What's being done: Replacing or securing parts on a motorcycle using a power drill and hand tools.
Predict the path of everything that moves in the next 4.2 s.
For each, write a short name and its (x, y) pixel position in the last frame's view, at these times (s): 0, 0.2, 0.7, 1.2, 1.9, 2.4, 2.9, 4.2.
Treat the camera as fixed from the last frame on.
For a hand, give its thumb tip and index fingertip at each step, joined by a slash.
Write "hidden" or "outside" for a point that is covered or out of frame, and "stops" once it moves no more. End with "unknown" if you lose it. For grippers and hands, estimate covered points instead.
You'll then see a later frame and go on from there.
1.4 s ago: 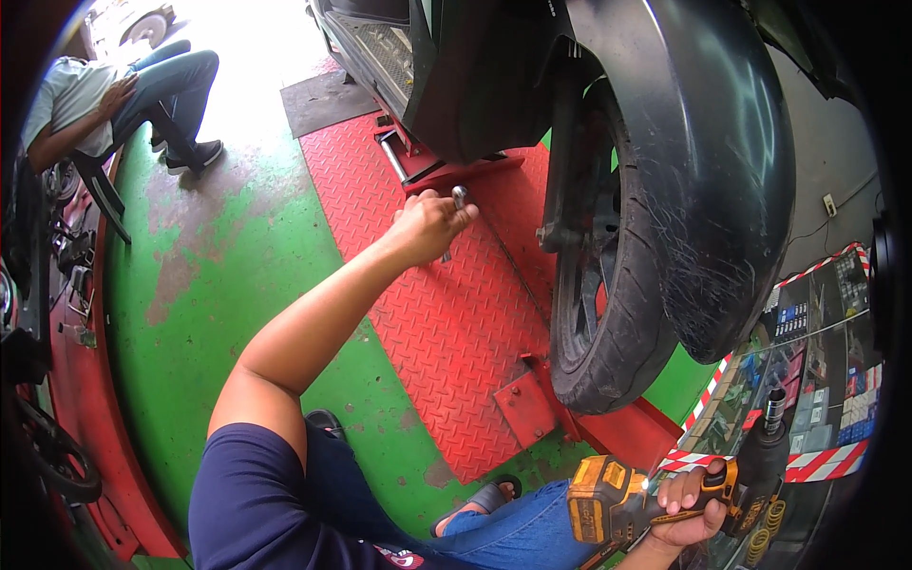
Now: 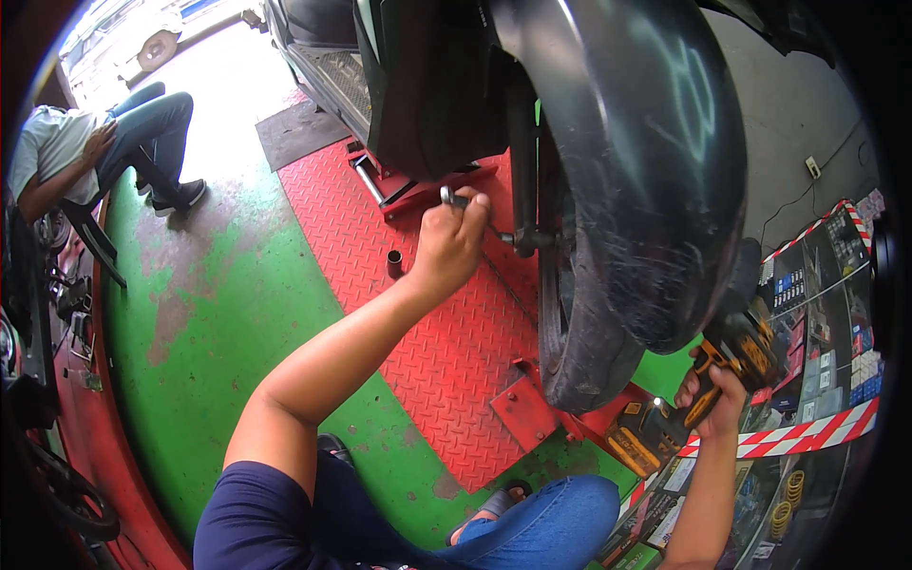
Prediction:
black and yellow cordless impact wrench: (717, 378) (704, 338) (682, 299) (676, 282) (677, 287) (678, 289) (675, 294) (615, 470)
metal hand wrench: (473, 214) (474, 215) hidden hidden hidden hidden hidden (464, 191)
left hand: (478, 193)/(485, 215) (479, 203)/(484, 217) (499, 227)/(500, 237) (453, 276)/(457, 284) (437, 284)/(441, 290) (446, 284)/(449, 290) (470, 265)/(472, 269) (498, 223)/(500, 223)
right hand: (717, 368)/(696, 352) (701, 324)/(683, 317) (682, 298)/(663, 300) (681, 281)/(658, 285) (679, 293)/(659, 295) (679, 297)/(663, 295) (675, 299)/(655, 295) (601, 491)/(600, 477)

